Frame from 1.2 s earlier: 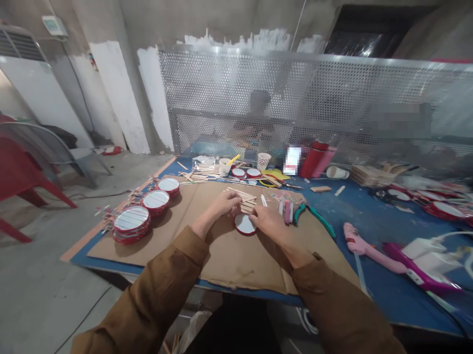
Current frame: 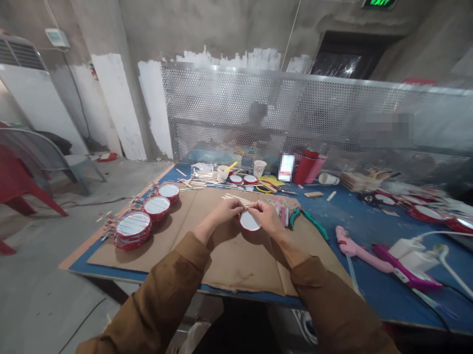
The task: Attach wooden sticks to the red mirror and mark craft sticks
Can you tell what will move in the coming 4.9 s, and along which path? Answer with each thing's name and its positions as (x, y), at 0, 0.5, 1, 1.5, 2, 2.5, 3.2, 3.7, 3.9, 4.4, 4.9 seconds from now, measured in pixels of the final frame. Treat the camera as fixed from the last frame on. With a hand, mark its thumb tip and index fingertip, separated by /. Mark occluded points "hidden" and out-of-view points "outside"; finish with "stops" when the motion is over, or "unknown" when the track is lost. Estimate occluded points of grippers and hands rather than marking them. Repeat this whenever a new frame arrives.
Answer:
small round red-rimmed mirror: (251, 220) (257, 211) (262, 207) (265, 207) (263, 206) (260, 207) (263, 206) (252, 211) (252, 212) (250, 212) (259, 223)
left hand: (245, 209)/(243, 212) (247, 206)/(246, 210) (249, 205)/(247, 209) (250, 207)/(248, 208) (251, 206)/(250, 207) (247, 207)/(246, 211) (252, 206)/(250, 213) (251, 204)/(250, 204) (250, 204)/(250, 206) (252, 201)/(251, 205) (243, 196)/(243, 204)
right hand: (249, 208)/(249, 210) (261, 202)/(259, 204) (265, 200)/(263, 202) (264, 198)/(265, 203) (268, 199)/(266, 201) (265, 197)/(264, 199) (267, 194)/(267, 196) (253, 202)/(256, 199) (254, 202)/(255, 201) (253, 203)/(252, 200) (255, 211)/(255, 213)

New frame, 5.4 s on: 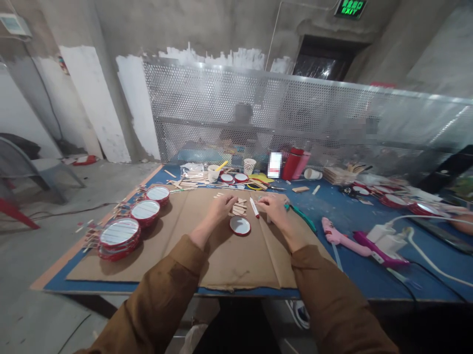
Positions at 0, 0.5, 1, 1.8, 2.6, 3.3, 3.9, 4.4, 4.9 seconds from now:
small round red-rimmed mirror: (240, 225) (240, 225) (240, 225) (240, 225) (240, 225) (238, 222) (235, 219) (231, 211) (228, 202)
left hand: (236, 198)/(234, 206) (237, 203)/(238, 202) (242, 203)/(241, 207) (238, 209)/(236, 213) (232, 213)/(232, 214) (240, 210)/(242, 206) (236, 208)/(239, 209) (226, 200)/(231, 200) (221, 195)/(226, 196)
right hand: (258, 202)/(257, 206) (250, 202)/(247, 206) (248, 198)/(248, 202) (243, 207)/(244, 216) (245, 210)/(244, 214) (235, 215)/(240, 215) (233, 212)/(237, 214) (234, 206)/(238, 209) (230, 212)/(233, 211)

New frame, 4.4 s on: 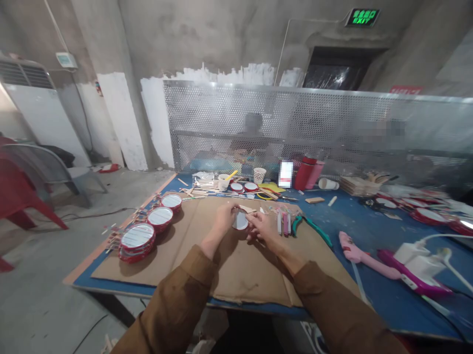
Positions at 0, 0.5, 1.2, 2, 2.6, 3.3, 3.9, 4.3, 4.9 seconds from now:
small round red-rimmed mirror: (240, 220) (237, 211) (237, 208) (238, 211) (239, 214) (242, 216) (242, 215) (240, 214) (243, 207)
thin wooden stick: (250, 222) (241, 221) (248, 216) (254, 210) (260, 192) (259, 191) (258, 192) (240, 200) (246, 201)
left hand: (235, 209)/(241, 209) (231, 204)/(236, 205) (230, 201)/(233, 200) (233, 203)/(237, 203) (237, 205)/(240, 206) (237, 206)/(241, 206) (239, 205)/(241, 205) (235, 203)/(237, 202) (246, 218)/(242, 195)

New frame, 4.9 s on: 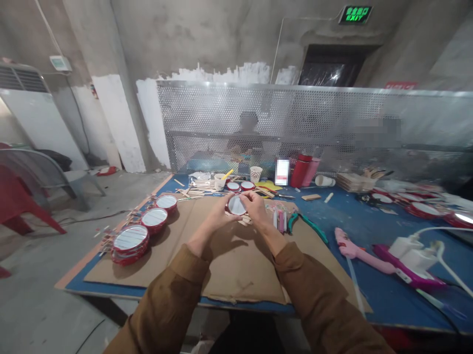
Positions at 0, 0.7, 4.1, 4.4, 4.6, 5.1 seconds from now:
left hand: (241, 217)/(237, 194) (234, 215)/(240, 196) (244, 218)/(245, 199) unknown

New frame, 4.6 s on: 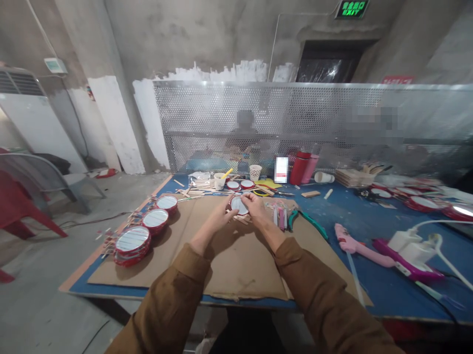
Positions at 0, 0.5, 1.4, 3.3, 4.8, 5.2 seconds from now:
small round red-rimmed mirror: (239, 205) (239, 205) (234, 203) (235, 202) (230, 214) (227, 212)
thin wooden stick: (242, 198) (243, 189) (258, 187) hidden hidden hidden
left hand: (238, 211)/(238, 196) (233, 209)/(234, 199) (230, 207)/(231, 198) (230, 210)/(234, 196) (230, 206)/(228, 205) (226, 204)/(228, 204)
right hand: (239, 196)/(241, 198) (244, 192)/(245, 188) (259, 187)/(258, 190) (240, 197)/(241, 199) (274, 199)/(276, 201) (279, 194)/(277, 196)

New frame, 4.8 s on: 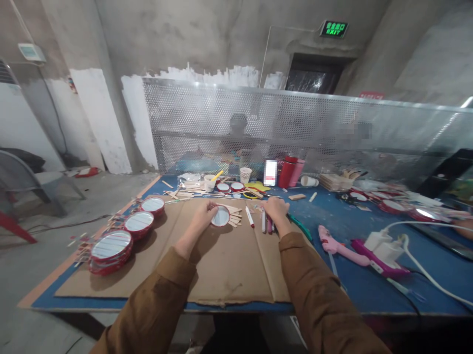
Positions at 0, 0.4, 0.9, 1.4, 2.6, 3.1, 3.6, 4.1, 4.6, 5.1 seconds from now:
small round red-rimmed mirror: (220, 216) (216, 214) (224, 220) (225, 223) (217, 213) (213, 210) (212, 211) (212, 206) stops
thin wooden stick: hidden (264, 199) (235, 201) (226, 209) (223, 203) (220, 207) (215, 212) (210, 217) stops
left hand: (219, 208)/(217, 207) (216, 206)/(217, 206) (225, 210)/(226, 207) (228, 211)/(229, 212) (217, 205)/(217, 208) (208, 202)/(210, 204) (209, 202)/(210, 203) (206, 199)/(206, 200) stops
right hand: (263, 201)/(265, 203) (268, 196)/(266, 198) (236, 200)/(236, 202) (226, 208)/(228, 211) (229, 205)/(230, 206) (217, 214)/(218, 217) (214, 217)/(205, 208) (212, 215)/(214, 217) (217, 212)/(218, 212) (216, 210)/(220, 211)

